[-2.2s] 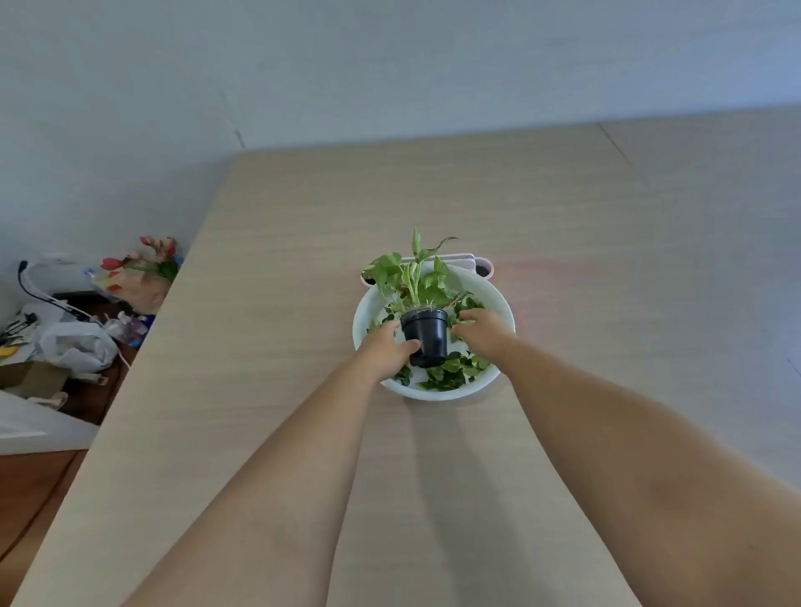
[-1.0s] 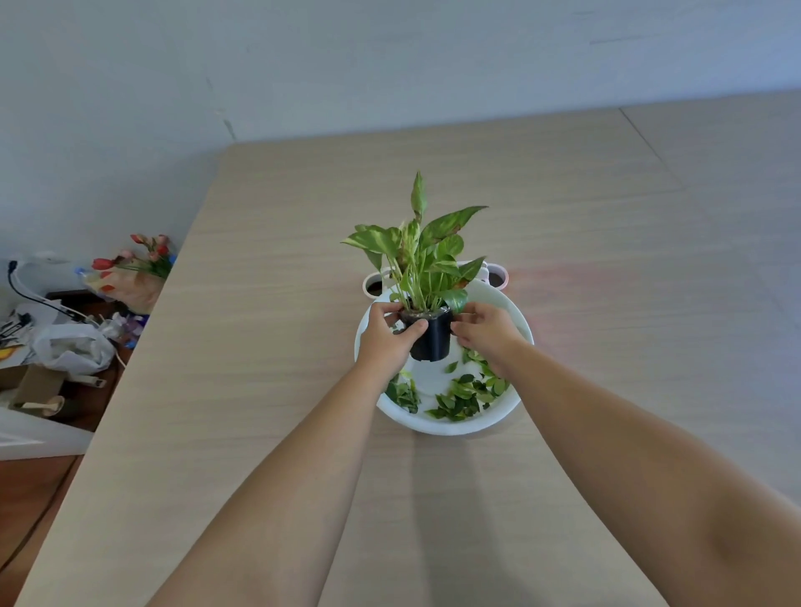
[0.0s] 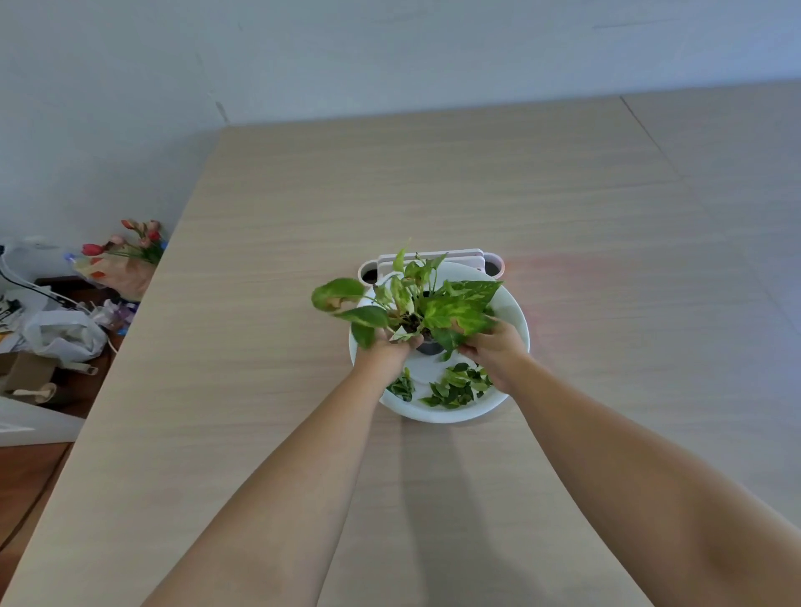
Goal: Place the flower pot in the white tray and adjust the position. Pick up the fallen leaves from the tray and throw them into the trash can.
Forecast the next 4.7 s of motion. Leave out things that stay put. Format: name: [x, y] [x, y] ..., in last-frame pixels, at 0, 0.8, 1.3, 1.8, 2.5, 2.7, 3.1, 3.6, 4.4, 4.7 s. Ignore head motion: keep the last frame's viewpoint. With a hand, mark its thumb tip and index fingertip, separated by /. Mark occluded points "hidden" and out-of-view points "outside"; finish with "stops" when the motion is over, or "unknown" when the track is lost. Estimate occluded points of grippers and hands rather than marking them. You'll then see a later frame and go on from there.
bunch of green leaf scraps: hidden [400, 383] [400, 378] [407, 384] [406, 360] [404, 354] [469, 402] [736, 558] outside outside
bunch of green leaf scraps: hidden [455, 385] [455, 385] [440, 389] [452, 365] [463, 365] [509, 399] outside outside outside
left hand: [424, 333]/[398, 323] [414, 334]/[405, 324] [408, 387]/[407, 354] [415, 398]/[407, 370] [409, 363]/[409, 357] [408, 360]/[403, 354] [474, 403]/[465, 393] [736, 564]/[729, 548] outside outside
right hand: [457, 335]/[455, 322] [455, 339]/[459, 337] [465, 362]/[451, 353] [440, 400]/[432, 371] [457, 363]/[450, 359] [463, 363]/[463, 356] [508, 397]/[510, 390] [798, 596]/outside outside outside

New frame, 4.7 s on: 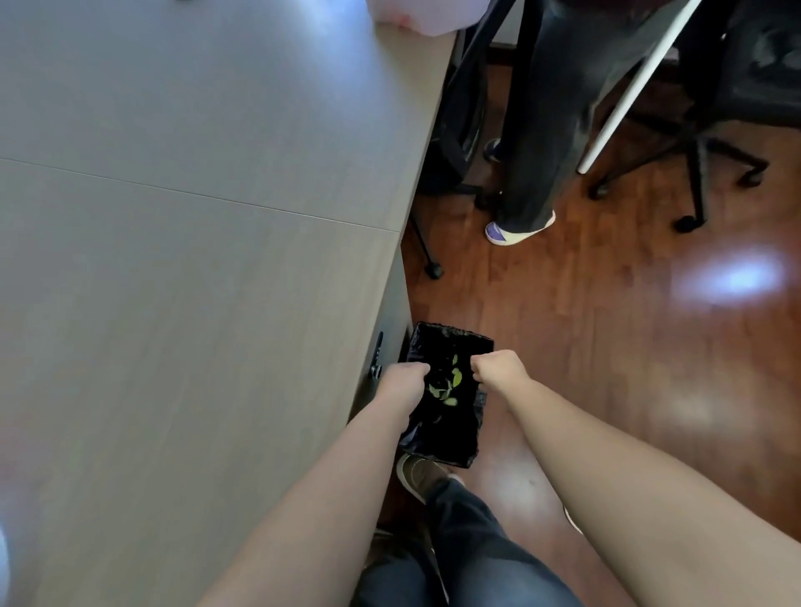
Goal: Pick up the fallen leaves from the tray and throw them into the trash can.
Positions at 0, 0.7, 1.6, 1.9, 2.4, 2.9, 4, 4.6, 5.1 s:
bunch of green leaf scraps: hidden hidden outside outside outside outside outside [257, 409] [440, 384]
bunch of green leaf scraps: hidden hidden outside outside outside outside outside [269, 387] [478, 377]
left hand: [430, 366]/[429, 366] [158, 403]/[161, 393] outside outside outside outside outside [258, 426]/[237, 420] [442, 396]/[445, 384]
right hand: [474, 364]/[475, 366] [241, 316]/[209, 317] outside outside outside outside outside [268, 388]/[265, 382] [479, 380]/[475, 371]

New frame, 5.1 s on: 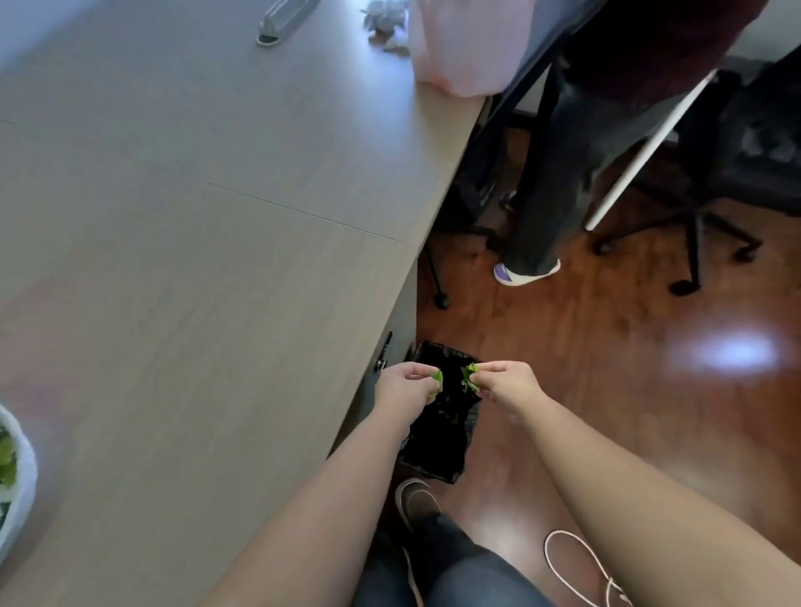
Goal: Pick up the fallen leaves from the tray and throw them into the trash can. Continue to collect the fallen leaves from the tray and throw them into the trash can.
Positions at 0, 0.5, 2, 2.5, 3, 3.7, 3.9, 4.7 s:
bunch of green leaf scraps: [437, 380] [451, 404] hidden hidden hidden hidden hidden hidden
bunch of green leaf scraps: [471, 378] [458, 402] hidden hidden hidden hidden hidden hidden
left hand: [437, 388]/[441, 377] [432, 386]/[432, 378] outside outside outside outside outside outside
right hand: [471, 380]/[469, 373] [473, 390]/[469, 390] outside outside outside/[12, 537] outside/[12, 523] outside outside

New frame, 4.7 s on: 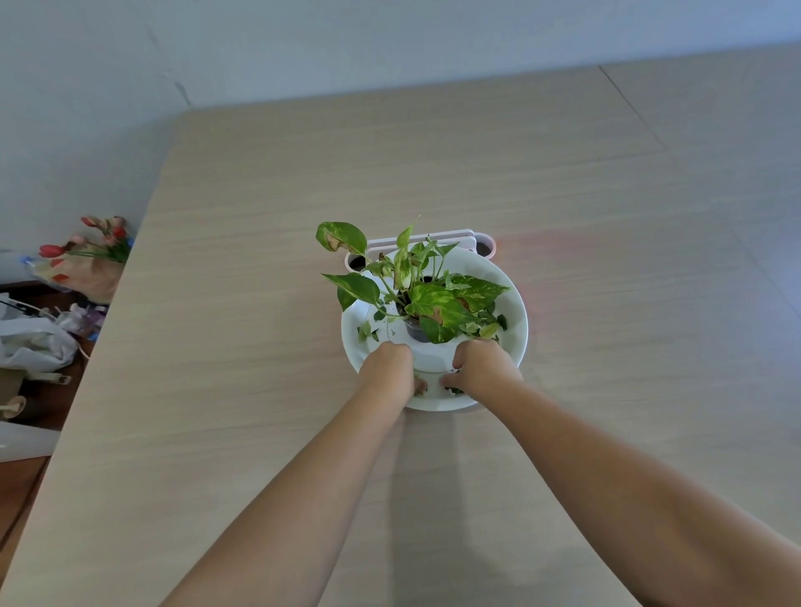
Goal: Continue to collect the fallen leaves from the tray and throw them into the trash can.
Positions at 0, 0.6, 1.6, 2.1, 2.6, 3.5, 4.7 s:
bunch of green leaf scraps: [419, 387] hidden [515, 399] outside outside outside hidden
bunch of green leaf scraps: [453, 387] hidden [554, 400] outside outside outside hidden
left hand: [423, 382]/[404, 372] [397, 373]/[401, 373] [511, 386]/[506, 384] outside outside outside [422, 392]/[419, 386]
right hand: [445, 380]/[461, 369] [465, 373]/[461, 380] [562, 395]/[575, 397] outside outside outside [533, 403]/[516, 387]

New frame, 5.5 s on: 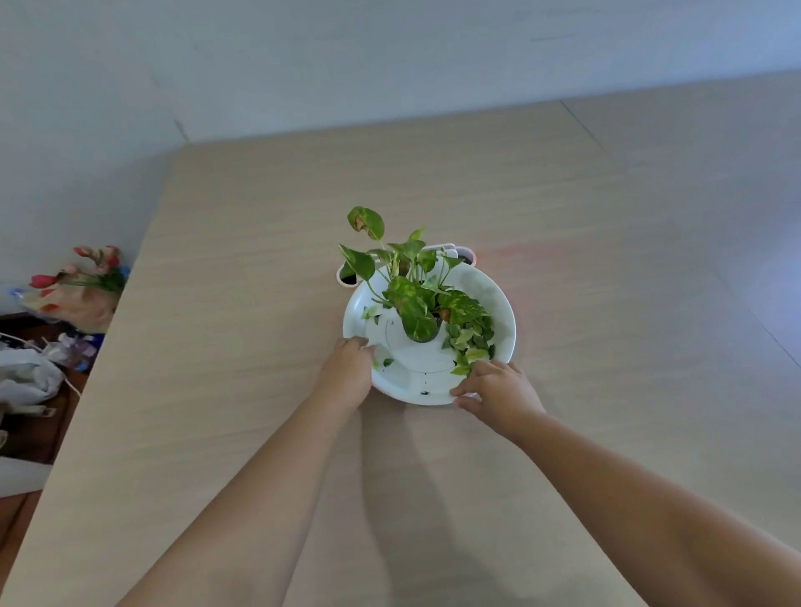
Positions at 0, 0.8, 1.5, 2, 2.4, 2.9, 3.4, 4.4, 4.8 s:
small dark green leaf scrap: [388, 362] [427, 388] [423, 390] [420, 391] [422, 380] [423, 365] [635, 451] outside hidden
bunch of green leaf scraps: [468, 362] [468, 362] [457, 366] [452, 357] [473, 350] [525, 369] [720, 485] outside outside
left hand: [371, 365]/[372, 350] [414, 387]/[422, 390] [426, 387]/[417, 387] [406, 387]/[419, 389] [416, 383]/[420, 384] [427, 375]/[422, 371] [632, 462]/[636, 456] outside outside
right hand: [455, 395]/[449, 386] [445, 399]/[439, 390] [458, 385]/[444, 351] [460, 366]/[450, 371] [474, 343]/[469, 342] [525, 367]/[524, 363] [707, 477]/[710, 470] outside outside

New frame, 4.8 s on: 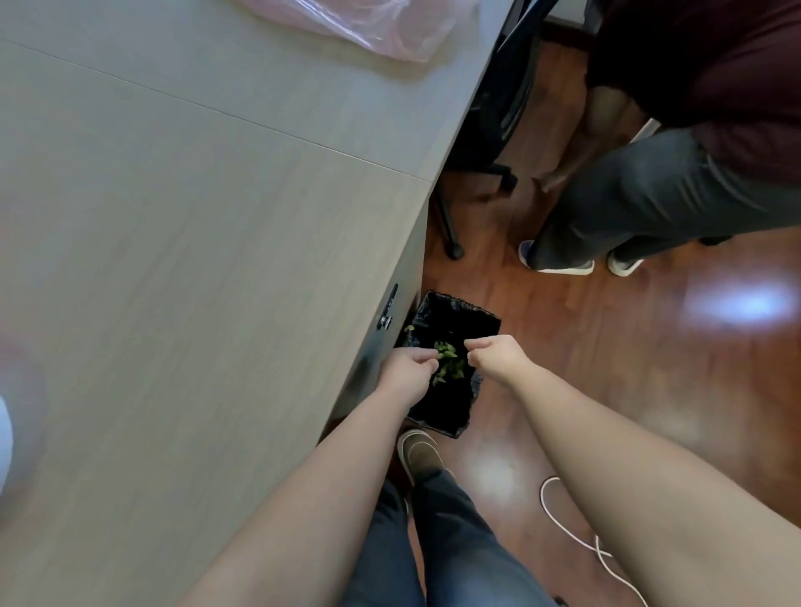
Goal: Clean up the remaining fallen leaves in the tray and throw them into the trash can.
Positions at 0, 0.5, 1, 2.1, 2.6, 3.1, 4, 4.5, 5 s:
round white tray: [4, 444] [4, 444] [4, 444] outside outside outside stops
left hand: [437, 361]/[441, 352] [385, 343]/[378, 335] outside outside outside outside outside outside outside
right hand: [473, 358]/[463, 344] [392, 282]/[394, 275] [64, 370]/[61, 364] outside outside [2, 504]/outside outside outside outside

